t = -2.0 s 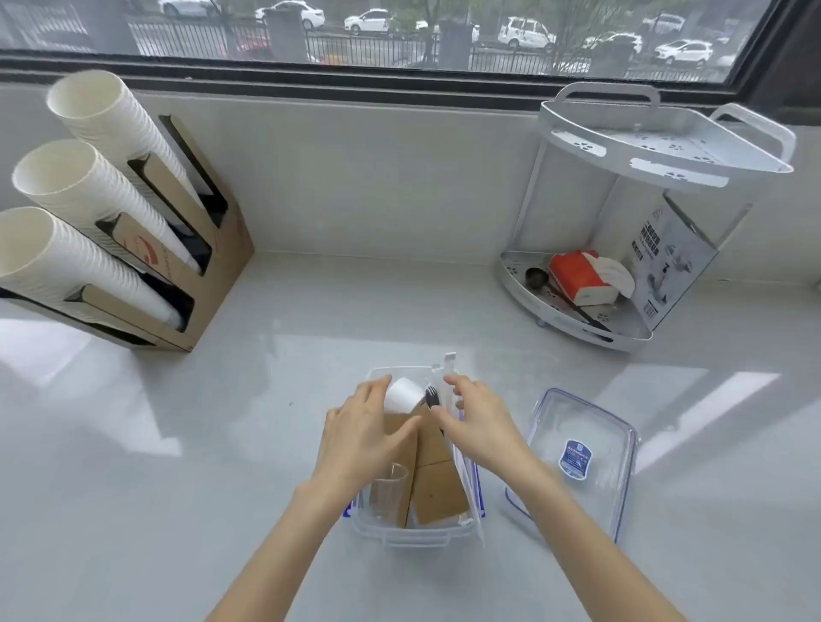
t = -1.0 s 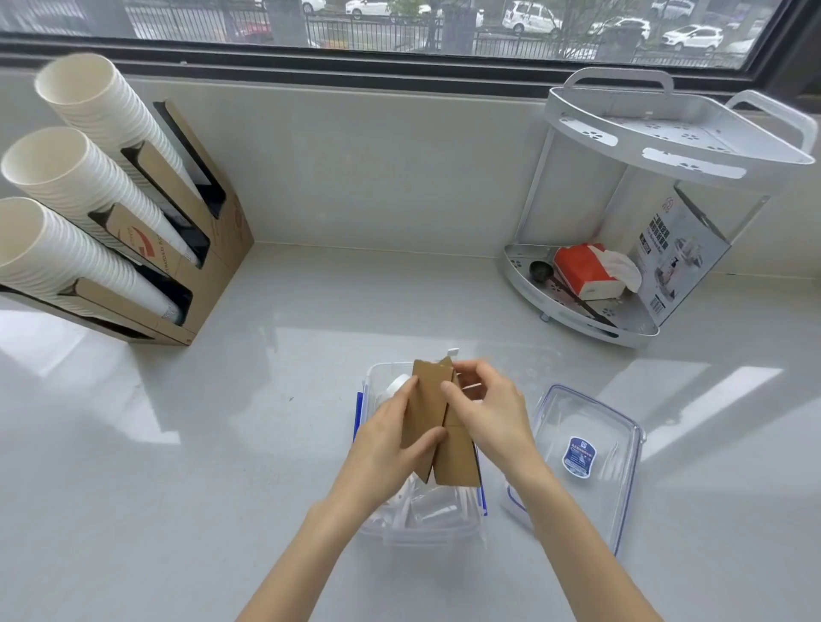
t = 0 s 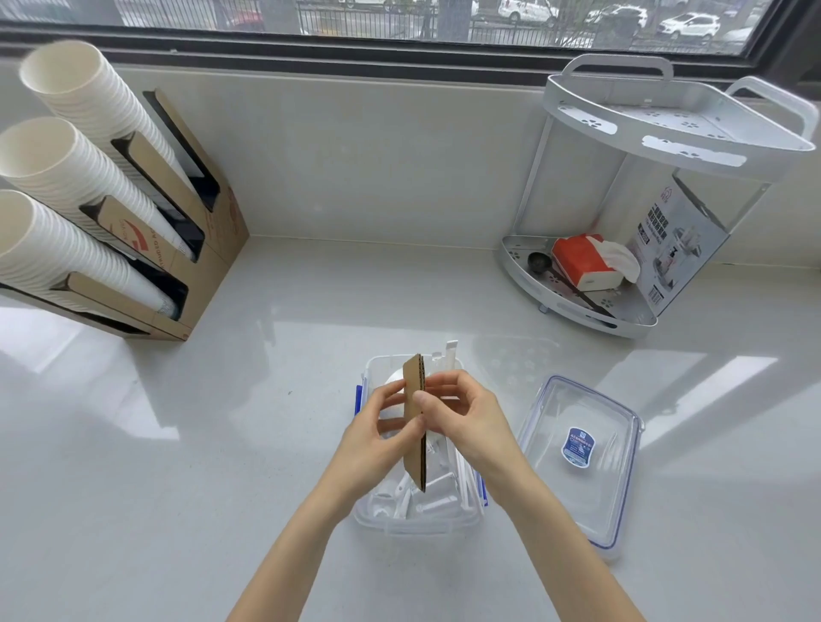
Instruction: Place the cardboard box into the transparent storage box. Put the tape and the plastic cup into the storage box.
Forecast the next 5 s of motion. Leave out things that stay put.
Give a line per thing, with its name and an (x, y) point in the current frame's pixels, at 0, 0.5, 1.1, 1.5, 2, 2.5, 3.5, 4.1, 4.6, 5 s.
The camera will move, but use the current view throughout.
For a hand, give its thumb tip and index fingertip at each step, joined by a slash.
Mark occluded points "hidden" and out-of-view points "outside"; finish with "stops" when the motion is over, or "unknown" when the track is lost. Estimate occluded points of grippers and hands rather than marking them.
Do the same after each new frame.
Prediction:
brown cardboard pieces: (414, 421) (369, 421) (348, 438) (355, 434) (341, 433) (352, 435) (375, 458) hidden hidden hidden
small clear plastic cup: (390, 490) (390, 490) (390, 490) (391, 500) (392, 498) (420, 436) (439, 412) (454, 405) (452, 378) (429, 399)
left hand: (427, 411)/(420, 378) (377, 410)/(360, 390) (337, 415)/(344, 425) (325, 417)/(339, 425) (312, 414)/(327, 428) (331, 413)/(338, 431) (382, 435)/(364, 391) (417, 425)/(414, 420) (422, 427)/(424, 433) (424, 440)/(404, 398)
right hand: (414, 392)/(415, 383) (399, 405)/(383, 404) (388, 494)/(378, 491) (372, 502)/(381, 490) (392, 475)/(398, 492) (427, 427)/(424, 443) (448, 415)/(445, 422) (465, 408)/(463, 414) (473, 382)/(465, 385) (442, 403)/(438, 409)

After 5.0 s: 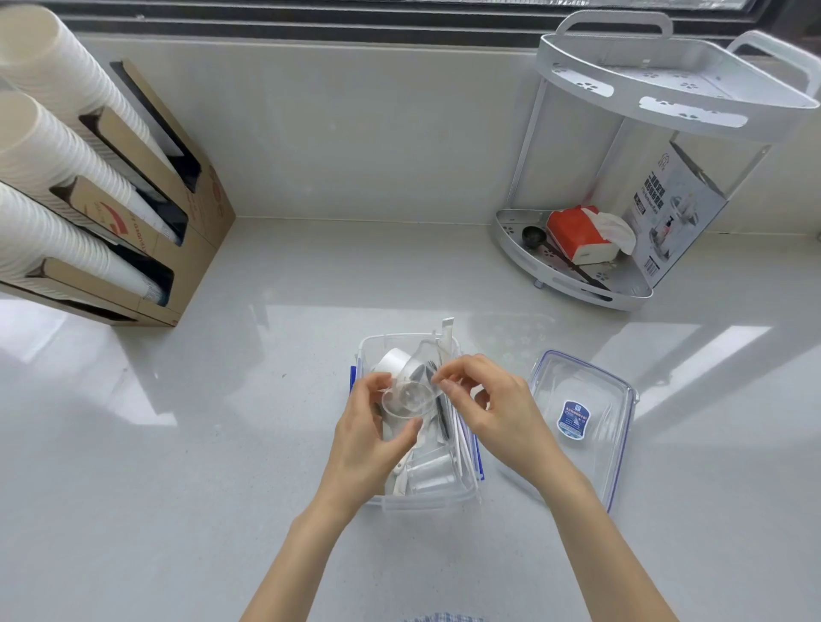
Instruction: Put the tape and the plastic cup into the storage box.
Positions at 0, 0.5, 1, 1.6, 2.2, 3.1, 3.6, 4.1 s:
small clear plastic cup: (421, 376) (385, 402) (362, 398) (389, 407) (392, 412) (339, 377) (336, 377) (363, 383)
small clear plastic cup: (402, 405) (386, 410) (363, 406) (387, 415) (389, 422) (340, 384) (337, 385) (363, 391)
small clear plastic cup: (431, 472) (431, 472) (421, 471) (427, 361) (396, 400) (337, 367) (335, 368) (361, 375)
left hand: (419, 418)/(398, 377) (396, 414)/(371, 366) (375, 410)/(349, 364) (402, 421)/(380, 366) (416, 425)/(402, 366) (350, 381)/(324, 345) (350, 382)/(323, 346) (372, 379)/(347, 346)
right hand: (436, 381)/(432, 387) (431, 399)/(420, 382) (423, 470)/(405, 437) (426, 370)/(430, 305) (372, 406)/(372, 346) (405, 364)/(392, 340) (400, 363)/(401, 347) (400, 365)/(393, 335)

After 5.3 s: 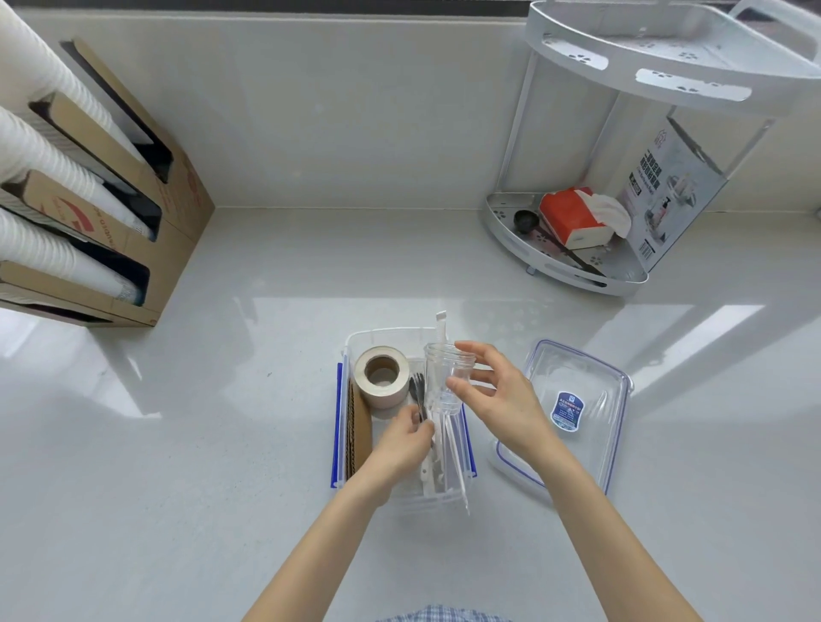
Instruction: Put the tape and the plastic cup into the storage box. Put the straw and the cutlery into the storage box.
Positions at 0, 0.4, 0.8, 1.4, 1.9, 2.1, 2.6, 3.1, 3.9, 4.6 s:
small clear plastic cup: (448, 376) (430, 398) (392, 446) (386, 466) stops
small clear plastic cup: (446, 382) (430, 404) (392, 454) (385, 473) stops
small clear plastic cup: (449, 368) (430, 390) (392, 439) (386, 460) stops
single paper-wrapped straw: (457, 459) (457, 459) (457, 459) (457, 459) (457, 459) (455, 424) (478, 369) (475, 376) (482, 360) (421, 325)
bunch of paper-wrapped straws: (441, 413) (441, 413) (441, 413) (441, 413) (438, 407) (428, 420) (434, 409) (438, 398) (421, 385) (408, 395)
white plastic spoon: (426, 455) (429, 459) (429, 459) (429, 459) (431, 457) hidden hidden hidden (421, 367) (415, 370)
black fork in clear wrapper: (419, 400) (414, 404) (414, 404) (414, 404) (424, 417) (423, 420) (433, 418) (433, 420) (420, 403) (420, 401)
left hand: (431, 419)/(430, 405) (394, 411)/(396, 381) (382, 411)/(389, 401) (388, 410)/(396, 395) (447, 393)/(453, 401) (443, 389)/(442, 396) (450, 385)/(453, 384) (450, 400)/(462, 398) (437, 368)/(444, 360) (432, 382)/(444, 353)
right hand: (447, 376)/(450, 341) (423, 394)/(429, 355) (382, 441)/(388, 406) (441, 410)/(438, 394) (457, 457)/(459, 396) (472, 442)/(469, 427) (496, 399)/(479, 399) (486, 405)/(469, 405) (489, 390)/(472, 391) (407, 368)/(413, 350)

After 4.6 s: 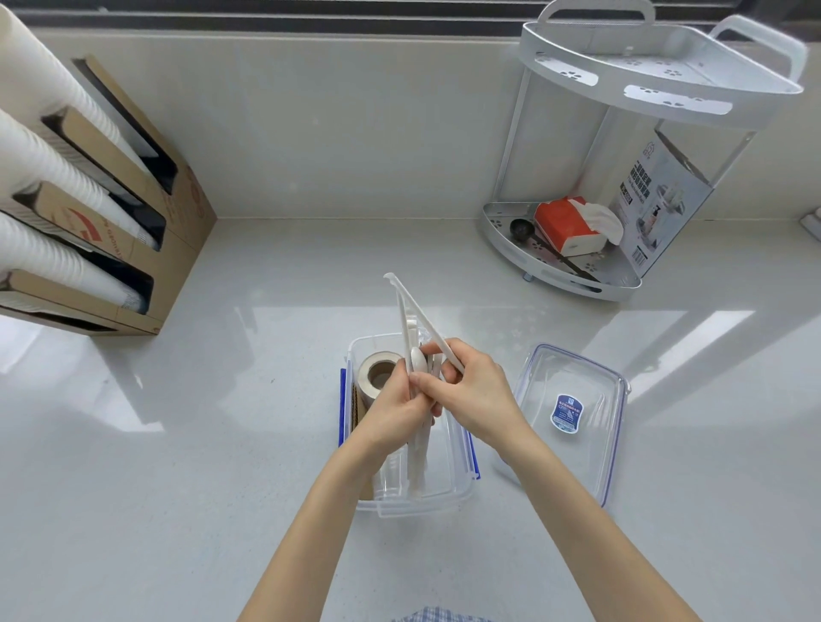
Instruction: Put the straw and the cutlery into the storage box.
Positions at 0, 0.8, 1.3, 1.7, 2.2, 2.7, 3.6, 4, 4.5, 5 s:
single paper-wrapped straw: (426, 324) (552, 244) (501, 288) (450, 300) (454, 308) (474, 302) (432, 324) (375, 314) (427, 362) (447, 407)
bunch of paper-wrapped straws: (416, 391) (412, 401) (393, 393) (392, 407) (396, 412) (402, 407) (401, 317) (341, 301) (419, 357) (444, 406)
white plastic spoon: (418, 372) (483, 331) (485, 371) (459, 366) (456, 370) (466, 368) (449, 401) (446, 412) (527, 367) (521, 380)
black fork in clear wrapper: (426, 399) (427, 396) (405, 372) (417, 372) (421, 375) (425, 379) (459, 444) (462, 457) (510, 397) (514, 410)
left hand: (435, 383)/(446, 356) (440, 397)/(454, 390) (416, 358)/(437, 370) (422, 376)/(412, 389) (425, 374)/(432, 390) (426, 363)/(459, 368) (436, 324)/(433, 332) (357, 273)/(372, 291) (452, 342)/(452, 359) (472, 386)/(468, 391)
right hand: (411, 369)/(416, 352) (525, 283)/(506, 286) (484, 313)/(465, 322) (426, 350)/(419, 352) (422, 360)/(416, 360) (431, 344)/(432, 350) (408, 388)/(415, 403) (413, 406)/(416, 419) (507, 341)/(497, 343) (490, 341)/(494, 343)

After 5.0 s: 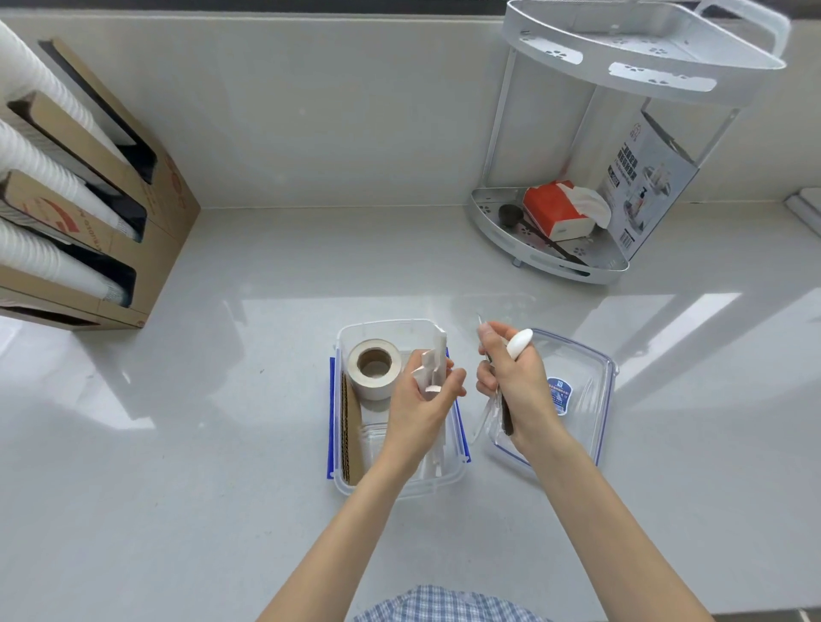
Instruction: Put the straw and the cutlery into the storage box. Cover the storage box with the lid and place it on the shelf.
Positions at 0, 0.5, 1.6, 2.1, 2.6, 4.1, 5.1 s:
single paper-wrapped straw: (435, 391) (430, 383) (438, 421) stops
bunch of paper-wrapped straws: (432, 391) (426, 383) (434, 419) (433, 424) (440, 417) stops
white plastic spoon: (508, 363) (460, 379) (498, 387) (483, 392) (454, 360) (418, 415) (415, 420)
black fork in clear wrapper: (500, 391) hidden (500, 414) (481, 402) (443, 373) (411, 419) (406, 425)
left hand: (460, 370)/(457, 376) (456, 396)/(466, 386) (434, 353)/(450, 367) (435, 357)/(440, 359) (449, 386)/(444, 348) (412, 395)/(413, 383) (514, 408)/(501, 406)
right hand: (477, 324)/(482, 327) (415, 388)/(416, 385) (460, 357)/(460, 367) (470, 356)/(463, 369) (444, 351)/(429, 355) (423, 390)/(413, 399) (591, 414)/(599, 405)

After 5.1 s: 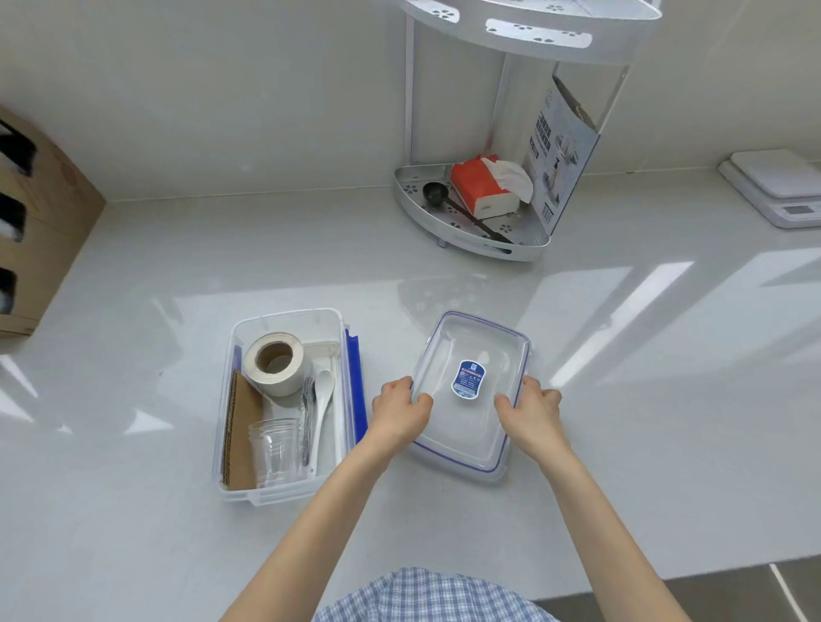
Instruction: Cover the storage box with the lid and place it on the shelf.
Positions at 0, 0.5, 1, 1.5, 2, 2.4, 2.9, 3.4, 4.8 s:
clear lid with blue trim: (470, 389) (469, 388) (446, 340) (323, 360) (272, 395) stops
left hand: (418, 396)/(412, 394) (421, 394)/(412, 373) (399, 372)/(398, 342) (269, 387)/(260, 358) (227, 428)/(222, 397) (231, 429)/(225, 397) (229, 428)/(227, 395) (231, 427)/(211, 394) (230, 423)/(221, 403)
right hand: (501, 396)/(515, 386) (497, 401)/(517, 398) (505, 340)/(509, 316) (388, 352)/(396, 327) (336, 384)/(352, 355) (333, 388)/(357, 359) (330, 392)/(363, 374) (333, 390)/(347, 384) (334, 388)/(354, 372)

